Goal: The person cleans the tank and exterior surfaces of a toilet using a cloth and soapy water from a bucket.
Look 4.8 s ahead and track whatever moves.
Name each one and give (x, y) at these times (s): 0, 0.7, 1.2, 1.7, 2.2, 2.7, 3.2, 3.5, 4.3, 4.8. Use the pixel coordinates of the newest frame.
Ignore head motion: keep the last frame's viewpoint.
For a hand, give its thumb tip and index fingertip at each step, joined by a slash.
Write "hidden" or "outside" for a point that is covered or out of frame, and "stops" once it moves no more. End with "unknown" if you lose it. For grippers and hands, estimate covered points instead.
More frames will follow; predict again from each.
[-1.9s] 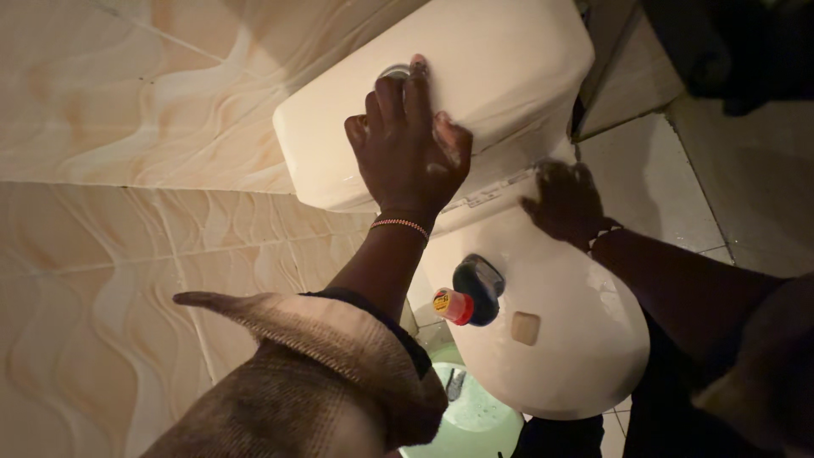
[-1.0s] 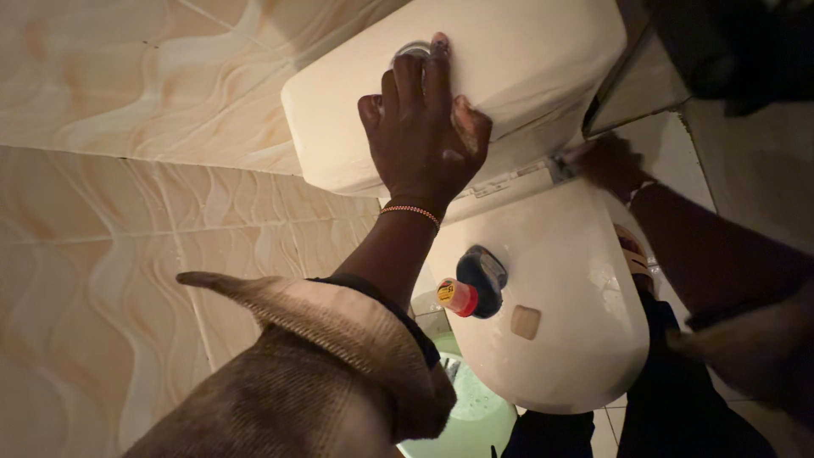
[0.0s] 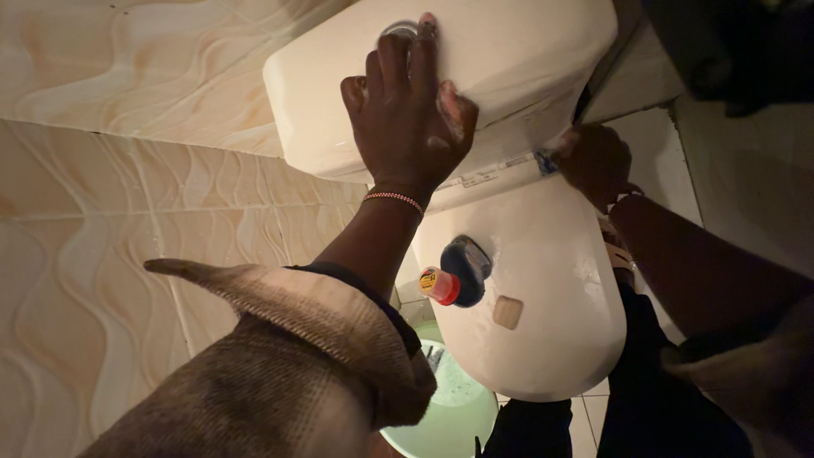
small blue soapy cloth: (548, 160) (517, 169) (514, 168) (489, 177) (464, 166) (456, 178) (481, 169) (469, 175) (401, 195) (396, 177)
left hand: (448, 96)/(422, 16) (448, 101)/(420, 21) (439, 94)/(404, 22) (424, 77)/(399, 42) (362, 273)/(367, 258) (427, 291)/(426, 260) (432, 284)/(424, 243) (432, 299)/(417, 248) (432, 292)/(415, 242) (433, 291)/(414, 243)
right hand: (559, 151)/(575, 153) (522, 185)/(523, 181) (511, 184)/(526, 168) (489, 193)/(496, 185) (483, 187)/(472, 183) (475, 182)/(471, 179) (486, 198)/(475, 172) (456, 226)/(453, 190) (399, 194)/(396, 187) (410, 196)/(406, 177)

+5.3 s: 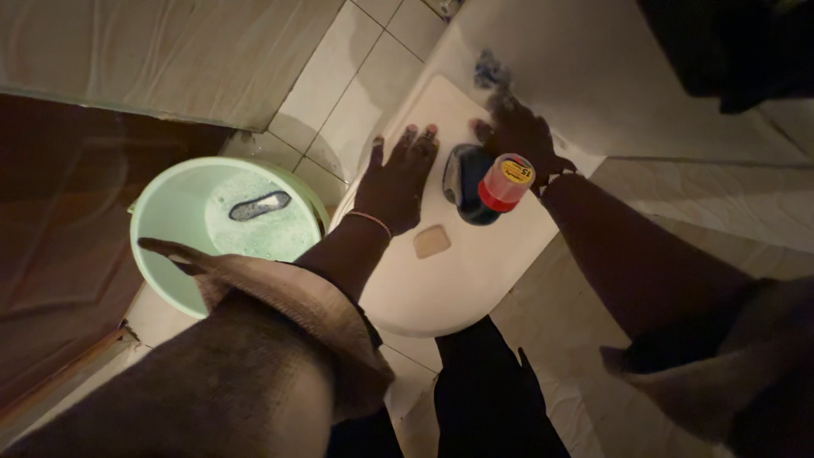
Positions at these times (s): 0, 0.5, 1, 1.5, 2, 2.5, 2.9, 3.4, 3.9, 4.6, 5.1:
small blue soapy cloth: (491, 73) (539, 116) (529, 98) (536, 14) (505, 4) outside (537, 0) outside outside outside (750, 92)
left hand: (410, 189)/(433, 140) (412, 186)/(432, 144) (403, 119)/(390, 86) (511, 38)/outside outside outside outside outside outside outside outside
right hand: (475, 122)/(490, 103) (544, 137)/(556, 137) (543, 93)/(539, 100) (547, 29)/(548, 34) outside outside outside outside outside outside (615, 151)/(738, 58)

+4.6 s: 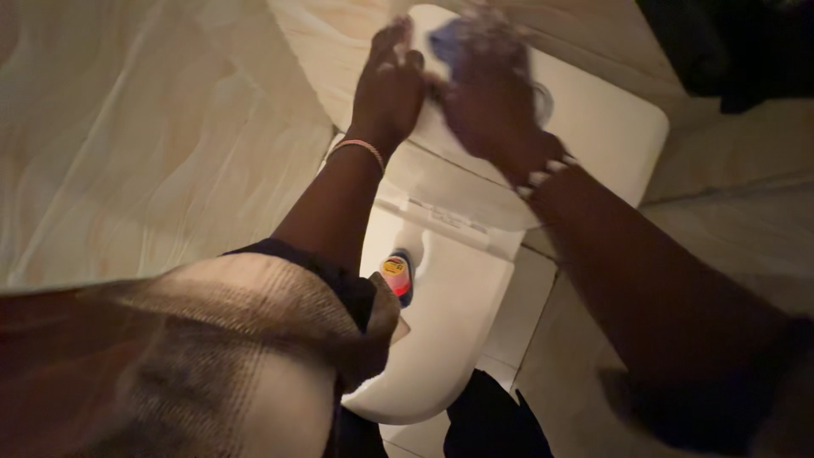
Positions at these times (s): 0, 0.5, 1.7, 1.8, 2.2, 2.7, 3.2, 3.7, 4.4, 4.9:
small blue soapy cloth: (460, 45) (607, 169) hidden hidden (436, 5) (367, 22) (423, 92) (619, 130) (499, 124) (453, 70)
left hand: (414, 51)/(396, 12) (446, 83)/(430, 33) (487, 80)/(482, 21) (479, 76)/(475, 10) (373, 104)/(355, 83) (290, 83)/(307, 82) (335, 65)/(349, 67) (458, 91)/(447, 39) (441, 104)/(457, 60) (422, 100)/(416, 21)
right hand: (430, 77)/(461, 25) (536, 220)/(591, 150) (538, 81)/(552, 74) (511, 76)/(519, 63) (432, 26)/(436, 3) (356, 94)/(346, 54) (448, 128)/(422, 83) (582, 143)/(617, 118) (467, 148)/(515, 93) (420, 111)/(460, 42)

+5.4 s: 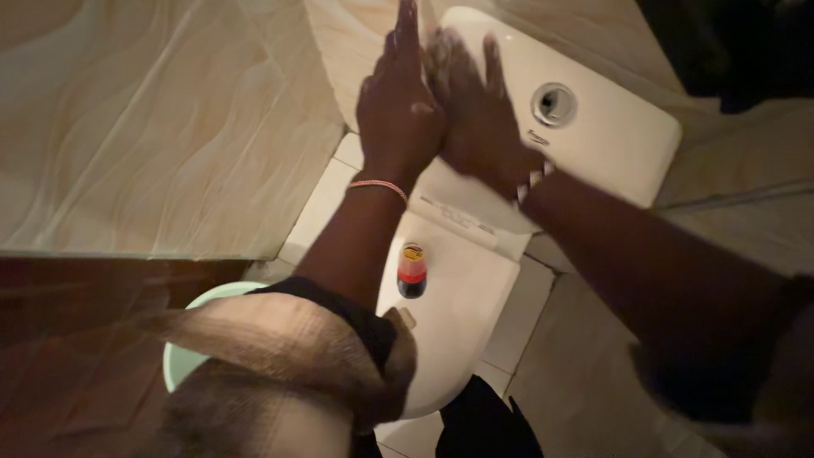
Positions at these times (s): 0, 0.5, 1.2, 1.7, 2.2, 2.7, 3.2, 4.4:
small blue soapy cloth: (441, 64) (495, 77) (523, 97) (494, 92) (494, 80) (505, 66) (491, 84) (536, 72)
left hand: (421, 80)/outside (460, 87)/(480, 44) (464, 97)/(461, 40) (463, 96)/(460, 42) (464, 93)/(452, 38) (453, 87)/(437, 30) (448, 81)/(419, 26) outside
right hand: (424, 117)/(429, 46) (473, 122)/(506, 61) (486, 127)/(534, 75) (469, 146)/(514, 88) (484, 132)/(517, 78) (482, 114)/(514, 61) (471, 156)/(494, 89) (516, 68)/(542, 59)

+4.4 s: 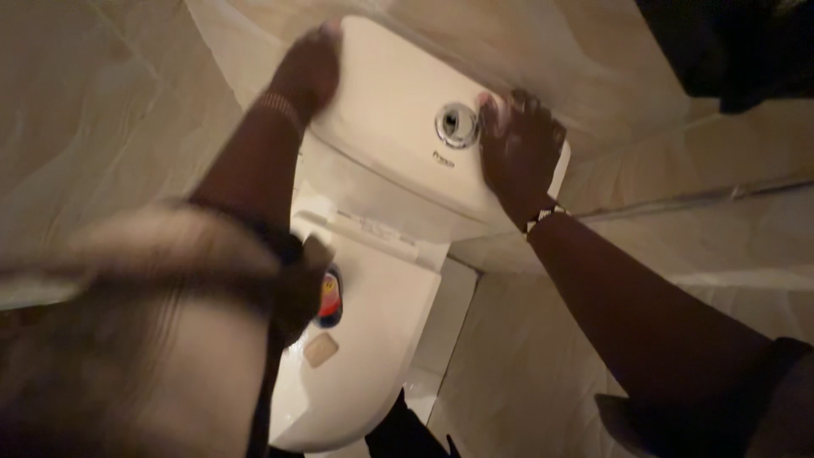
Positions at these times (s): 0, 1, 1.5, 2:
small blue soapy cloth: (504, 107) (419, 45) (498, 84) (423, 36)
left hand: (357, 14)/outside (417, 68)/(360, 19) (413, 90)/(363, 24) (424, 183)/(400, 112)
right hand: (485, 102)/(510, 94) (431, 49)/(437, 42) (492, 91)/(495, 81) (422, 61)/(418, 66)

